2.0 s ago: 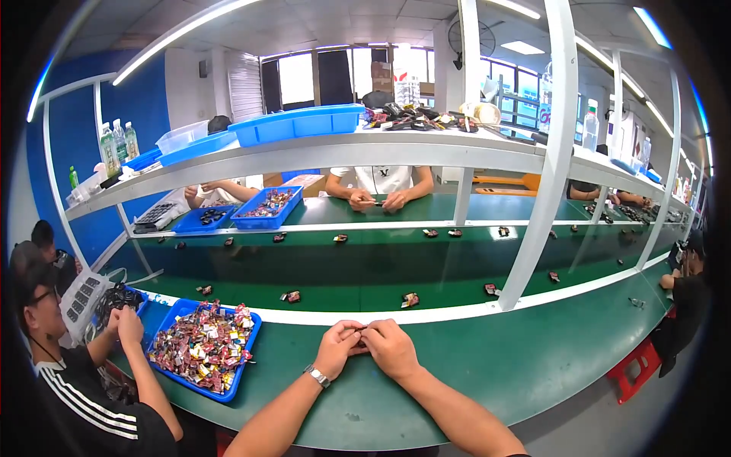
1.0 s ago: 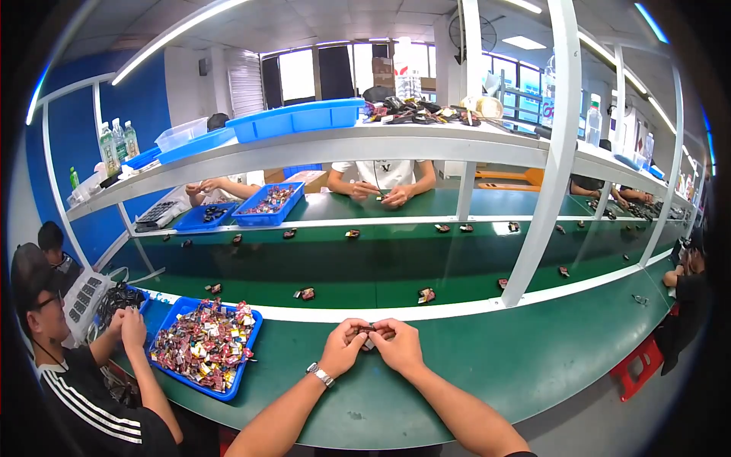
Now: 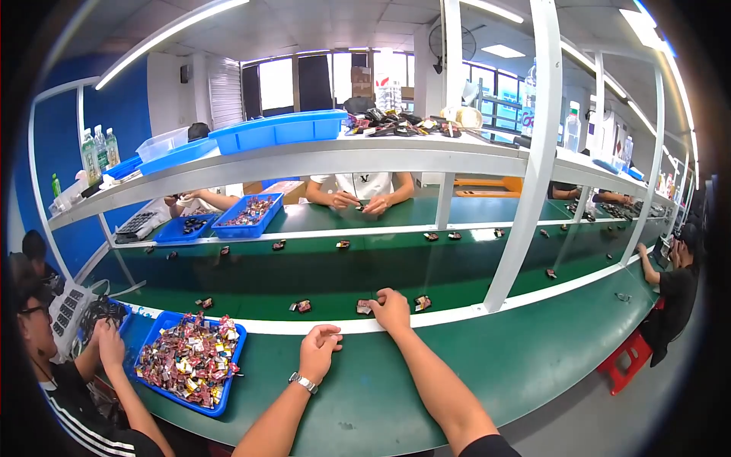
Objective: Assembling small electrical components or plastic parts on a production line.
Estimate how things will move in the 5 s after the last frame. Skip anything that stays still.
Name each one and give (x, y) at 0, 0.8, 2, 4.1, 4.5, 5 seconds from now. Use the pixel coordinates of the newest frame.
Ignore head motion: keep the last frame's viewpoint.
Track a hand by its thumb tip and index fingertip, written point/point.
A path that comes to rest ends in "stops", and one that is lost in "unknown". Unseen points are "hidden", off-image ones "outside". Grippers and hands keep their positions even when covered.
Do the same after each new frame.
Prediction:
small black plastic part with red circuit board: (368, 305) (439, 300) stops
small black plastic part with red circuit board: (423, 303) (378, 338) (357, 345) (353, 347) stops
left hand: (334, 338)/(335, 330) (341, 337)/(348, 336) (351, 351)/(354, 337) (343, 346)/(348, 337) stops
right hand: (372, 302)/(380, 296) (374, 347)/(380, 324) (361, 354)/(360, 349) (354, 353)/(350, 346) (356, 348)/(354, 341) (358, 348)/(355, 340)

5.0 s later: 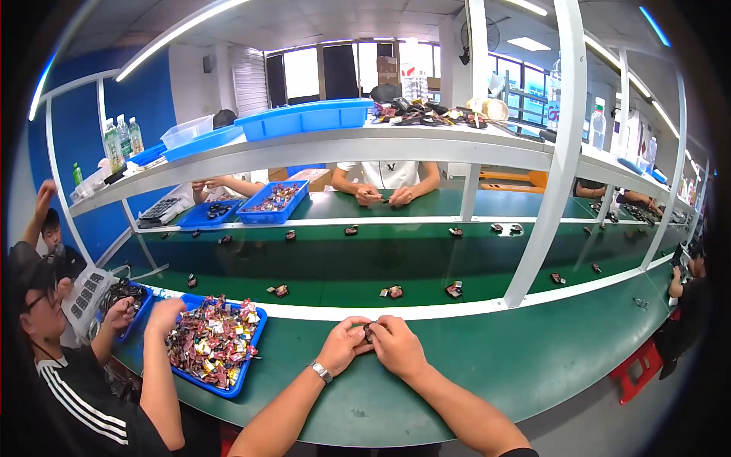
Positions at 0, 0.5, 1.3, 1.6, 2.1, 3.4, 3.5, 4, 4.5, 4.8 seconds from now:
small black plastic part with red circuit board: (369, 334) (366, 334) (368, 334) (373, 334) (377, 337) (383, 290) stops
small black plastic part with red circuit board: (393, 292) (393, 292) (393, 292) (393, 292) (393, 292) (433, 287) (435, 287) (337, 313) (332, 326) (345, 326)
right hand: (375, 336)/(374, 328) (377, 338)/(374, 327) (377, 337)/(374, 329) (374, 335)/(374, 323) (377, 330)/(382, 324) (439, 296)/(452, 283) (441, 297)/(452, 284) (382, 355)/(375, 323) (379, 344)/(373, 331) (379, 346)/(378, 340)

